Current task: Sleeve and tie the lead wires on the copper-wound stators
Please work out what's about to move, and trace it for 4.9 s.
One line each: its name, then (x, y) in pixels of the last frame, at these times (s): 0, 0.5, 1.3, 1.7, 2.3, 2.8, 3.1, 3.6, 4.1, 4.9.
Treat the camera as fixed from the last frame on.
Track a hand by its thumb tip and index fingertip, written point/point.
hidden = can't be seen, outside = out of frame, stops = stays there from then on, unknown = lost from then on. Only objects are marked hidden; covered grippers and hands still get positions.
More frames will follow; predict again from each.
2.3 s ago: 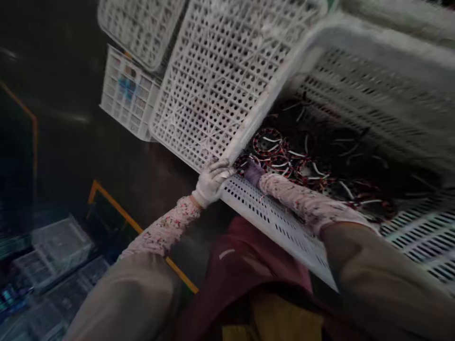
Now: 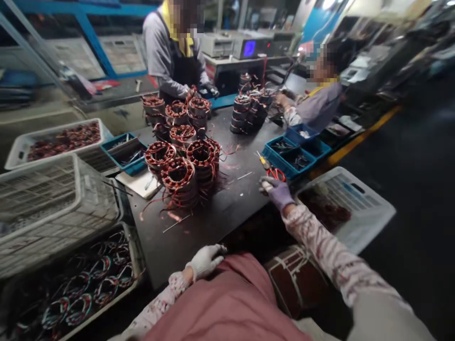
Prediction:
copper-wound stator with white sleeves: (242, 101) (242, 101) (231, 147) (232, 161) (245, 165) (248, 166) (250, 167) (242, 166) (239, 163) (243, 165)
copper-wound stator with white sleeves: (240, 112) (240, 112) (235, 154) (245, 161) hidden hidden hidden (272, 151) stops
copper-wound stator with white sleeves: (239, 120) (239, 120) (239, 160) (250, 164) hidden hidden hidden (291, 142) stops
copper-wound stator with white sleeves: (237, 128) (247, 124) (271, 142) (282, 143) hidden hidden hidden (304, 134) stops
short black insulating sleeve: hidden hidden hidden hidden hidden (282, 141) (278, 145) (275, 149) (267, 150) hidden
left hand: (221, 259)/(226, 253) (256, 204)/(251, 205) (262, 144)/(250, 142) (264, 161)/(252, 157) (270, 163)/(260, 159) (270, 165)/(263, 158) (271, 164)/(263, 158) (269, 163)/(260, 158) stops
right hand: (262, 183)/(259, 179) (233, 131)/(233, 129) (269, 173)/(265, 174) (296, 166)/(296, 169) (297, 158)/(294, 160) (286, 139)/(280, 144) (283, 144)/(279, 145) (278, 147)/(272, 150) (274, 151)/(267, 155) (291, 159)/(287, 160)

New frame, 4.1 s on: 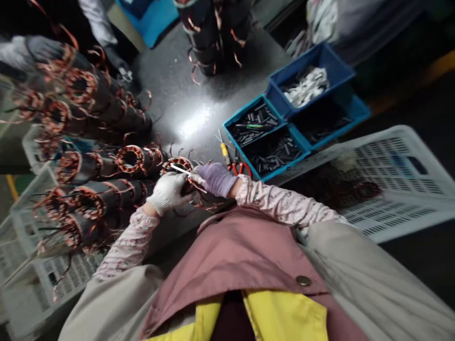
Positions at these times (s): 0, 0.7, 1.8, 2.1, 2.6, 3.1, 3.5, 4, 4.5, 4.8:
copper-wound stator with white sleeves: (178, 176) (188, 174) (195, 175) (194, 177) (196, 176) (201, 174) (185, 184) (182, 177) (191, 180) (194, 181)
short black insulating sleeve: hidden hidden (206, 166) (207, 164) (204, 166) (206, 169) (200, 180) (204, 183) (208, 186) (208, 186)
left hand: (193, 194)/(190, 182) (196, 194)/(194, 179) (199, 195)/(199, 179) (199, 195)/(199, 179) (199, 195)/(200, 179) (201, 194)/(201, 181) (194, 197)/(195, 185) (194, 195)/(191, 184) (194, 199)/(197, 187) (196, 200)/(199, 187)
right hand: (200, 177)/(200, 175) (257, 160)/(255, 158) (217, 169)/(211, 165) (219, 167)/(219, 167) (215, 168)/(215, 166) (221, 170)/(217, 166) (210, 177)/(207, 175) (266, 163)/(273, 159) (222, 171)/(226, 171) (220, 170)/(221, 168)

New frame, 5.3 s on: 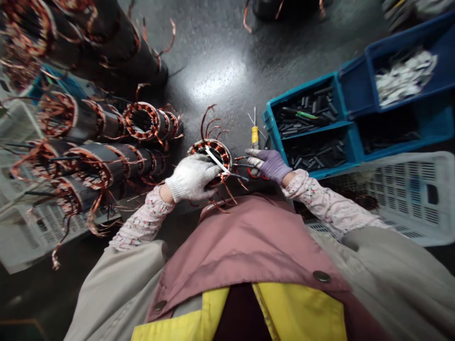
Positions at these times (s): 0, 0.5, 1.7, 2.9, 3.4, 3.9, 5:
copper-wound stator with white sleeves: (210, 161) (210, 160) (203, 158) (201, 160) (205, 161) (208, 163) (207, 165)
right hand: (246, 158)/(243, 152) (237, 158)/(233, 156) (310, 150)/(315, 150) (241, 161)/(240, 163) unknown

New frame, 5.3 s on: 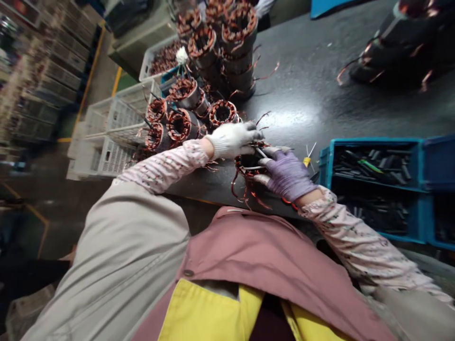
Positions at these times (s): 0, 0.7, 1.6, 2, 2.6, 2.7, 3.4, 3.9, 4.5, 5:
copper-wound stator with white sleeves: (255, 158) (253, 163) (246, 160) (257, 161) (253, 159) (249, 157) (215, 174) (210, 170) hidden hidden
copper-wound stator with white sleeves: hidden hidden hidden hidden hidden hidden (259, 165) (263, 160) (258, 166) (265, 157)
left hand: (253, 148)/(259, 137) (269, 148)/(266, 150) (251, 143)/(254, 144) (250, 169)/(251, 165) (253, 186)/(253, 180) (259, 187)/(261, 182) (229, 184)/(228, 184) (267, 154)/(269, 149) (268, 165)/(265, 167) (259, 153)/(257, 160)
right hand: (255, 175)/(259, 161) (261, 171)/(261, 158) (258, 148)/(260, 148) (259, 179)/(259, 165) (264, 133)/(256, 134) (245, 128)/(244, 133) (261, 157)/(264, 153) (267, 155)/(265, 157) (261, 169)/(259, 158) (254, 170)/(254, 167)

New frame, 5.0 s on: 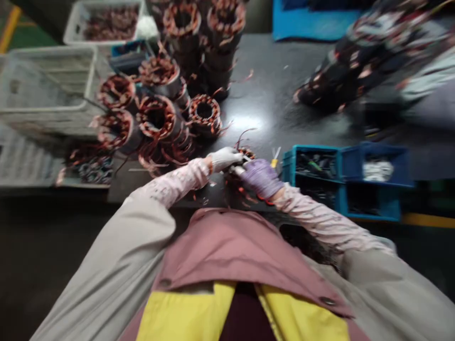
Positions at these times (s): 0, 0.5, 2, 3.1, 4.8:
copper-wound stator with white sleeves: (242, 162) (236, 163) (237, 169) (205, 156) (210, 155)
copper-wound stator with white sleeves: hidden hidden hidden (234, 170) (243, 169)
left hand: (239, 159)/(236, 165) (229, 151)/(227, 157) unknown
right hand: (235, 175)/(232, 172) (230, 177)/(232, 177) (241, 176)/(239, 173) (243, 170)/(244, 162) unknown

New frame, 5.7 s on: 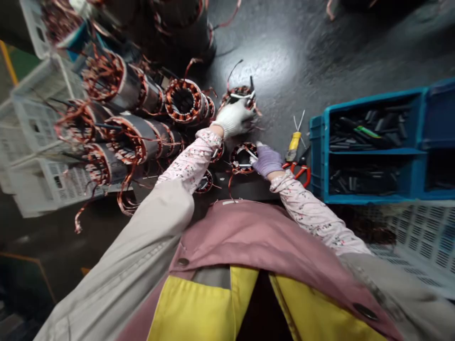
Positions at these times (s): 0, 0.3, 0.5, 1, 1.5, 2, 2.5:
copper-wound stator with white sleeves: (239, 104) (231, 124) stops
left hand: (250, 126)/(251, 118) (236, 136)/(235, 133) (243, 143)/(243, 136) (256, 159)/(251, 159) (248, 164)/(246, 161) (272, 147)/(271, 149) (240, 152)/(242, 148)
right hand: (252, 158)/(256, 144) (255, 155)/(254, 146) (252, 146)/(249, 145) (254, 171)/(254, 159) (255, 171)/(255, 161) (264, 160)/(263, 158) (254, 135)/(243, 139)

